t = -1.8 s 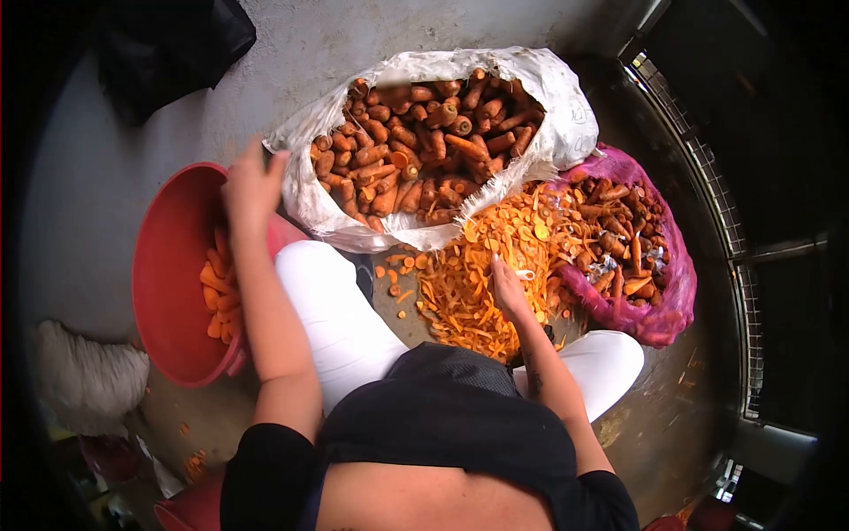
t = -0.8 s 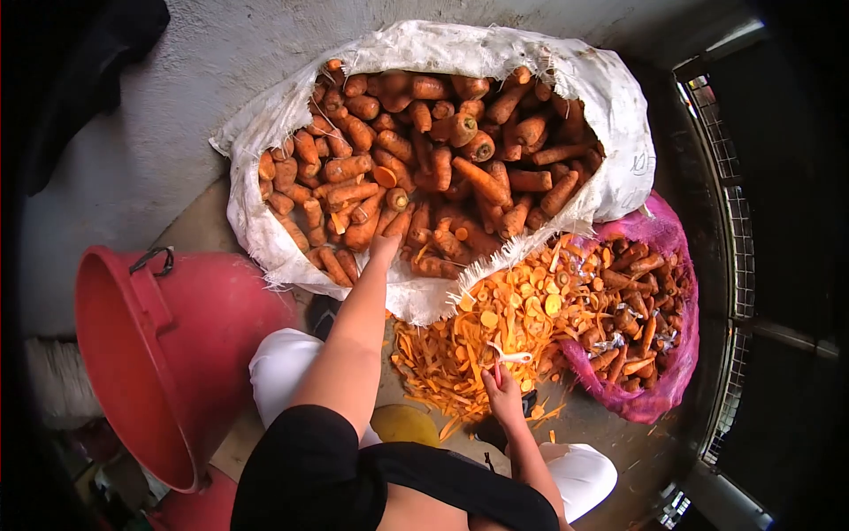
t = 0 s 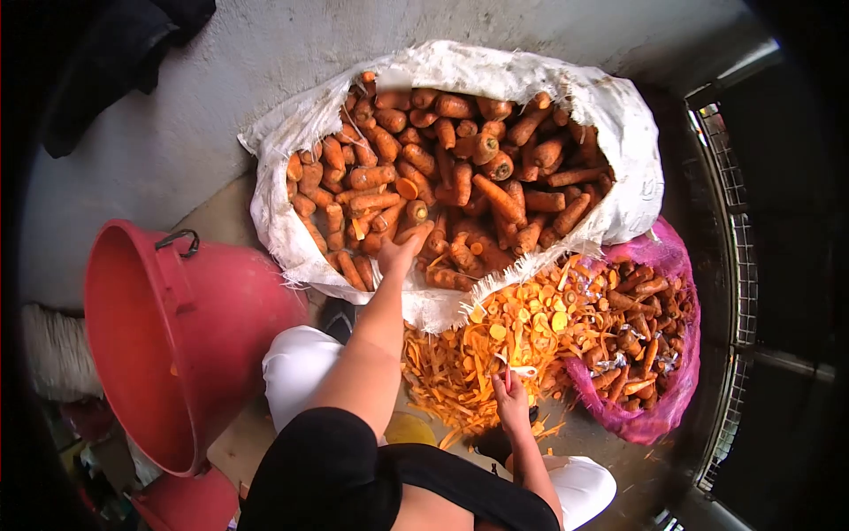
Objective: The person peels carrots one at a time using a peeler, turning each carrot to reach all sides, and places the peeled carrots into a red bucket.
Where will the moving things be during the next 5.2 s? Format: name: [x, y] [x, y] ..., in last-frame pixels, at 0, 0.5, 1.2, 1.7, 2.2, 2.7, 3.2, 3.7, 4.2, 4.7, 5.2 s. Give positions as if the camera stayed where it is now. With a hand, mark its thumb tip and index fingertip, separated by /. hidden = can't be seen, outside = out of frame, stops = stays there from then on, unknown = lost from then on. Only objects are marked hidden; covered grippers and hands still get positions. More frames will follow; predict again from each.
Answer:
large thick carrot: [413, 235] [503, 388] [481, 425] [482, 419] [483, 413] [488, 374] [479, 361] [483, 362] [482, 363] [507, 423] [494, 420]
metal Y-shaped peeler: [517, 369] [517, 369] [517, 369] [517, 369] [517, 369] [517, 369] [512, 365] [509, 376] [547, 384] [554, 428] [509, 451]
red-handled knife: [507, 377] [560, 352] [514, 393] [506, 378] [507, 367] [514, 349] [533, 337] stops
left hand: [417, 236]/[393, 237] [479, 411]/[464, 369] [459, 437]/[484, 413] [463, 431]/[487, 401] [463, 424]/[485, 397] [497, 404]/[495, 372] [485, 341]/[489, 349] [492, 341]/[494, 345] [492, 341]/[496, 344] [528, 405]/[536, 408] [509, 398]/[519, 409]
right hand: [496, 376]/[496, 380] [557, 412]/[555, 383] [520, 477]/[504, 456] [511, 451]/[500, 434] [511, 435]/[497, 426] [509, 382]/[518, 381] [509, 375]/[521, 370] [505, 388]/[511, 382] [550, 411]/[548, 397] [589, 427]/[575, 436] [536, 444]/[540, 458]

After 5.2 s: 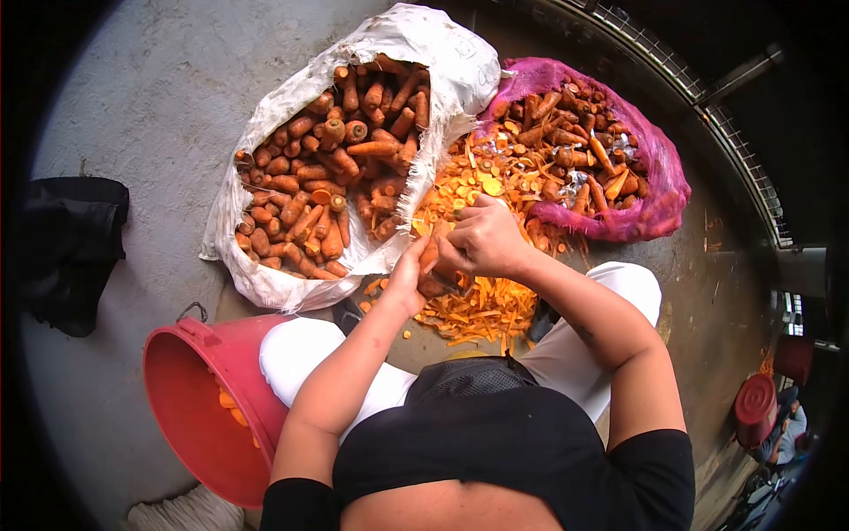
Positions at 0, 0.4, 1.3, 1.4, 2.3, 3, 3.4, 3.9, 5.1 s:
large thick carrot: [434, 263] [428, 264] [434, 291] [436, 294] [435, 278] [432, 269] [431, 276] [441, 290] [432, 275]
metal Y-shaped peeler: [454, 271] [438, 271] [456, 241] [456, 238] [466, 269] [492, 197] [461, 273] [477, 223] [472, 212]
left hand: [425, 236]/[445, 241] [424, 236]/[443, 240] [422, 260]/[445, 271] [425, 265]/[450, 275] [424, 241]/[448, 245] [418, 246]/[446, 252] [418, 247]/[440, 248] [425, 267]/[452, 275] [417, 255]/[444, 262]
right hand: [444, 239]/[470, 251] [438, 237]/[466, 250] [446, 213]/[465, 226] [451, 210]/[469, 222] [442, 240]/[465, 251] [490, 160]/[501, 180] [436, 240]/[458, 251] [468, 187]/[486, 206] [459, 177]/[476, 196]

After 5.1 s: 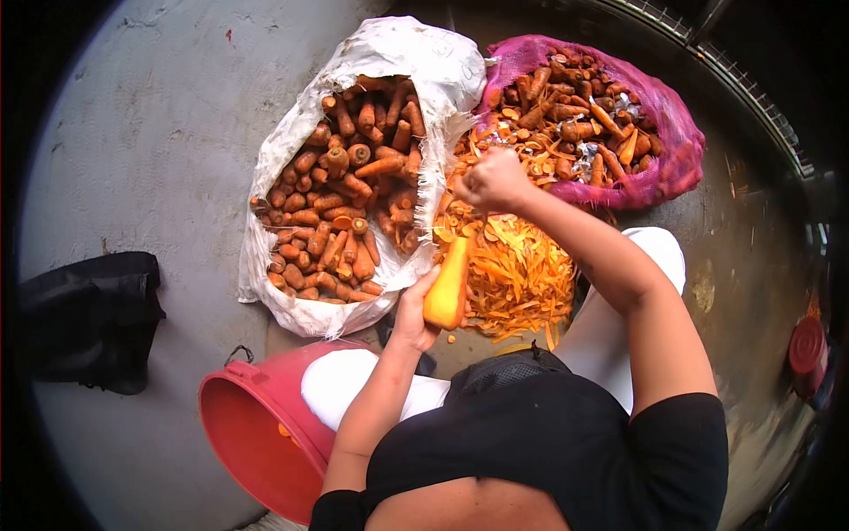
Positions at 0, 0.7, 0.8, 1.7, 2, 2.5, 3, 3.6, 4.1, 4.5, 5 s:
large thick carrot: [448, 285] [447, 279] [448, 281] [441, 275] [448, 276] [444, 276] [440, 269] [441, 275] [439, 267] [443, 276] [441, 276]
metal Y-shaped peeler: [467, 219] [455, 282] [454, 285] [453, 272] [457, 282] [451, 253] [454, 245] [449, 282] [464, 211] [450, 282] [480, 195]
left hand: [430, 269]/[459, 270] [428, 247]/[453, 246] [430, 250]/[455, 247] [421, 245]/[445, 243] [432, 247]/[455, 245] [425, 255]/[452, 255] [420, 247]/[447, 248] [422, 246]/[447, 243] [418, 247]/[452, 250] [424, 245]/[451, 244] [425, 256]/[459, 257]
right hand: [456, 182]/[479, 196] [438, 247]/[463, 253] [439, 250]/[460, 253] [438, 234]/[465, 243] [441, 246]/[468, 253] [441, 212]/[465, 227] [439, 210]/[462, 219] [431, 241]/[456, 251] [457, 166]/[473, 185] [434, 245]/[461, 251] [474, 153]/[492, 168]

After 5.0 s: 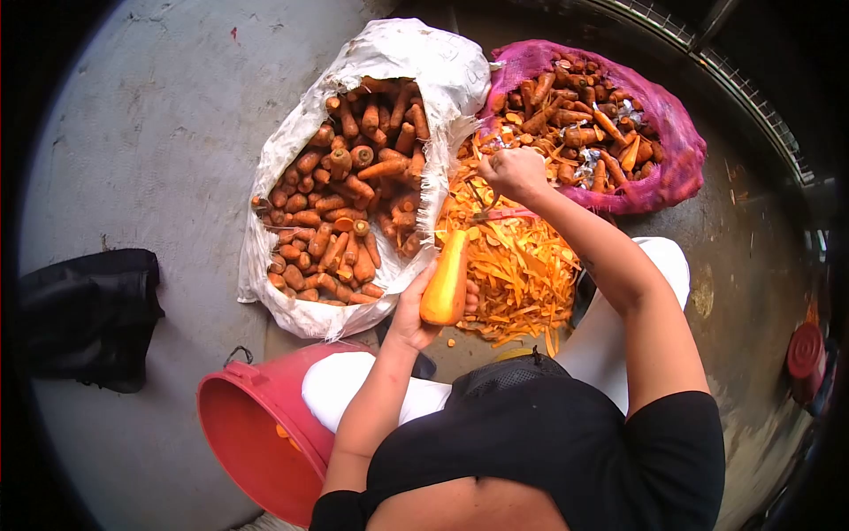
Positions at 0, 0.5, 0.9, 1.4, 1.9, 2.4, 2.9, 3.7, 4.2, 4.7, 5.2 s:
metal Y-shaped peeler: [484, 199] [450, 291] [467, 221] [449, 273] [450, 274] [452, 234] [450, 278] [449, 286] [480, 199] [453, 286] [476, 191]
left hand: [429, 260]/[463, 262] [421, 253]/[447, 253] [432, 267]/[460, 271] [413, 253]/[437, 250] [420, 254]/[445, 251] [414, 246]/[445, 248] [422, 257]/[448, 254] [424, 250]/[451, 249] [425, 260]/[457, 265] [427, 254]/[453, 252] [426, 257]/[458, 261]
right hand: [479, 158]/[497, 173] [433, 254]/[458, 262] [454, 183]/[478, 197] [434, 235]/[453, 245] [435, 240]/[459, 249] [441, 199]/[457, 213] [435, 240]/[459, 247] [432, 252]/[455, 256] [474, 158]/[492, 175] [436, 252]/[461, 258] [470, 152]/[485, 173]

